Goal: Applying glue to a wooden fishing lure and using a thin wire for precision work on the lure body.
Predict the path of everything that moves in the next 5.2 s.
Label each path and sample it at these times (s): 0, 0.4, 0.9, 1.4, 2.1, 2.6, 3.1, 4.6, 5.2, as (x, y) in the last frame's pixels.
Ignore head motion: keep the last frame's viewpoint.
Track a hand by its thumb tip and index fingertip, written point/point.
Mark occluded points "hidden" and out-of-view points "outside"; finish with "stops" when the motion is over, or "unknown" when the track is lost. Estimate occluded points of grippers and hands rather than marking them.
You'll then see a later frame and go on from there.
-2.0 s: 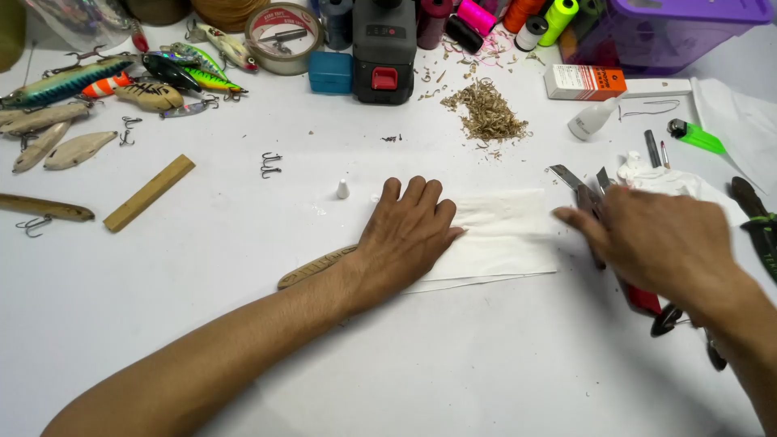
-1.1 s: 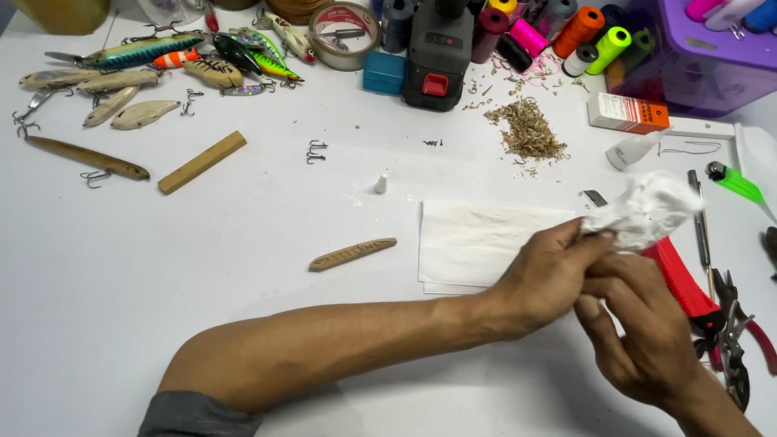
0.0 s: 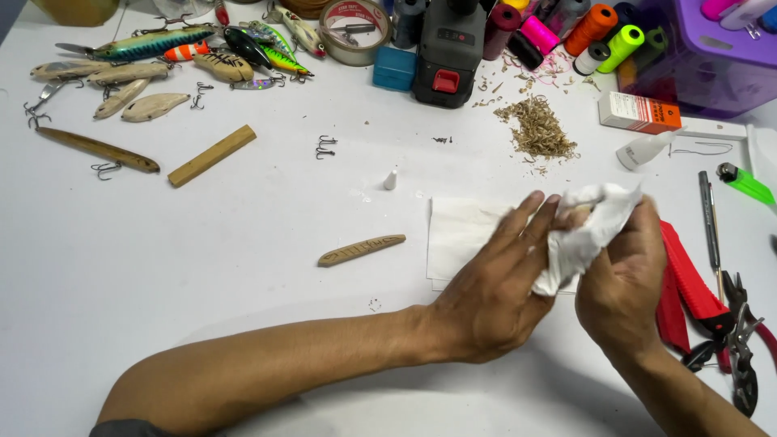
crumpled white tissue: (585, 231) (571, 244) (538, 269) (532, 286) (544, 278) (728, 226) (683, 197) stops
carved wooden lure body: (361, 250) (361, 250) (361, 250) (361, 250) (361, 250) (361, 250) (361, 250) (503, 233) (519, 242)
left hand: (552, 289)/(569, 223) (536, 272)/(568, 240) (516, 273)/(519, 288) (534, 274)/(535, 276) (516, 299)/(541, 264) (395, 286)/(404, 275) (337, 275)/(330, 235) (473, 243)/(481, 240) (504, 257)/(462, 246)
right hand: (580, 224)/(589, 215) (558, 240)/(555, 186) (534, 265)/(550, 301) (538, 259)/(530, 271) (552, 264)/(549, 272) (746, 239)/(738, 197) (689, 231)/(693, 204) (526, 263)/(539, 234) (530, 248)/(555, 261)

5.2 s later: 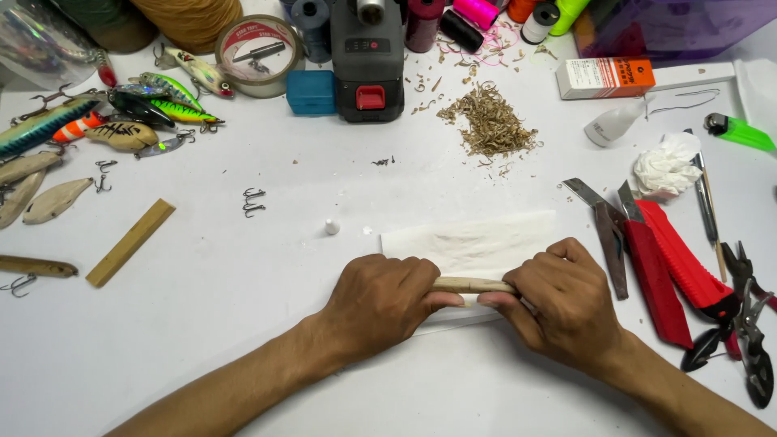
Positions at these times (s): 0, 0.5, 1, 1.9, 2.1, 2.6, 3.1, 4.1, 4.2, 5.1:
carved wooden lure body: (471, 285) (456, 277) (456, 269) (459, 262) (460, 267) (458, 265) (456, 266) (455, 269) (456, 268) (486, 315)
orange and white glue box: (606, 78) (606, 78) (606, 78) (606, 78) (606, 78) (610, 76) (606, 77) (670, 51) (667, 52) (490, 183)
left hand: (459, 302)/(413, 294) (446, 292)/(401, 290) (442, 285)/(424, 265) (446, 274)/(437, 259) (449, 277)/(439, 261) (447, 278)/(437, 260) (445, 277)/(435, 259) (445, 283)/(430, 272) (444, 283)/(429, 273) (465, 334)/(458, 302)
right hand: (484, 290)/(517, 297) (501, 285)/(504, 248) (484, 269)/(476, 246) (659, 212)/(653, 187) (753, 137)/(757, 112) (659, 97)/(648, 47) (655, 92)/(640, 65) (708, 77)/(719, 22) (707, 74)/(715, 21) (530, 212)/(518, 154)

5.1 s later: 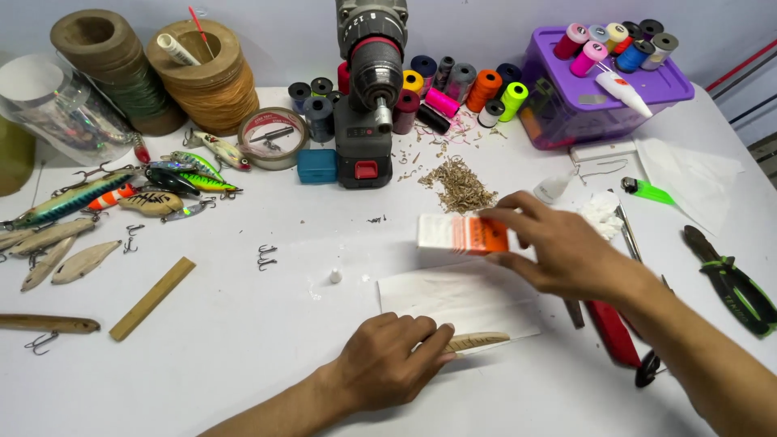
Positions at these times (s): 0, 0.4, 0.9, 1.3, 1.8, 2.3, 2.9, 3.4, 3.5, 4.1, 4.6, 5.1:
carved wooden lure body: (469, 342) (461, 338) (461, 333) (462, 330) (462, 328) (461, 325) (460, 326) (463, 323) (462, 324) (462, 337) (476, 359) (291, 310)
orange and white glue box: (463, 235) (411, 252) (411, 252) (411, 252) (411, 252) (411, 252) (411, 252) (411, 252) (411, 252) (411, 250) (426, 274) (351, 353)
white glue bottle with long cap: (623, 92) (623, 92) (623, 92) (592, 77) (597, 88) (617, 46) (616, 47) (613, 47) (613, 47) (613, 47) (613, 47) hidden
left hand: (453, 354)/(446, 330) (447, 348)/(442, 328) (444, 342)/(441, 327) (448, 341)/(444, 322) (451, 338)/(443, 317) (449, 337)/(441, 315) (449, 337)/(441, 315) (449, 335)/(446, 314) (449, 336)/(446, 315) (445, 349)/(441, 330) (452, 375)/(449, 346) (279, 334)/(270, 307)
right hand: (495, 256)/(481, 213) (459, 239)/(452, 195) (589, 118)/(625, 73) (577, 108)/(594, 65) (593, 101)/(580, 90) (648, 20)/(632, 21) (647, 18)/(644, 1) (571, 73)/(571, 73) (497, 165)/(490, 150) (422, 267)/(411, 231) (440, 297)/(429, 256) (376, 355)/(344, 323)

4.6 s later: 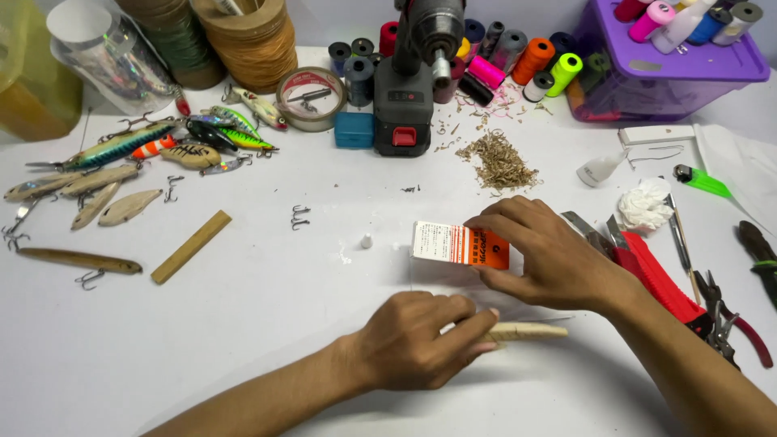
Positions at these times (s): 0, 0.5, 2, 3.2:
carved wooden lure body: (517, 331) (331, 267) (349, 309) (328, 298)
orange and white glue box: (461, 246) (380, 319) (376, 310) (400, 333)
left hand: (491, 345)/(488, 316) (319, 289)/(311, 262) (331, 336)/(338, 331) (310, 326)/(321, 323)
right hand: (476, 270)/(468, 227) (407, 322)/(378, 287) (405, 289)/(391, 257) (402, 386)/(429, 332)

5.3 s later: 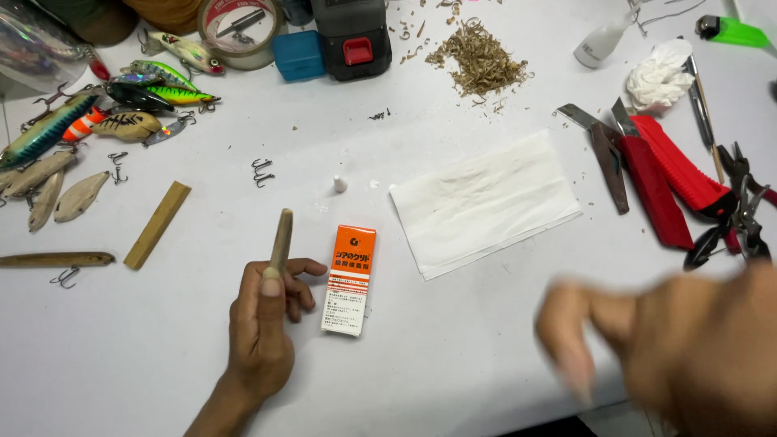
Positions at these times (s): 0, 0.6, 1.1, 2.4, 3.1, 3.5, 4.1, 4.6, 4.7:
carved wooden lure body: (280, 246) (327, 290) (321, 271) (315, 278) stops
orange and white glue box: (348, 280) (359, 272) (351, 256) (333, 257) stops
white glue bottle with open nozzle: (602, 42) (602, 42) (570, 93) (428, 250) stops
left hand: (271, 277)/(293, 290) (359, 314)/(315, 279) (345, 295)/(309, 265) (323, 301)/(295, 289) (325, 301)/(297, 283) (325, 301)/(296, 290) stops

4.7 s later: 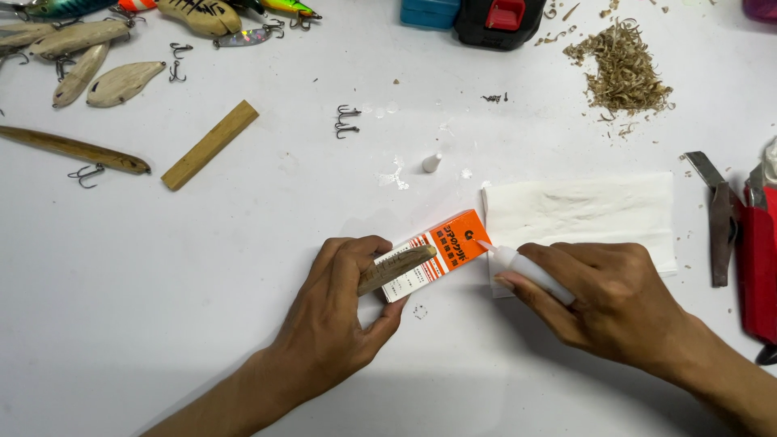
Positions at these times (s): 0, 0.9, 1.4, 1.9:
white glue bottle with open nozzle: (534, 276) (535, 278) (538, 274) (550, 260)
right hand: (510, 281)/(522, 260) (512, 282)/(524, 263) (516, 283)/(526, 258) (537, 269)/(543, 245)

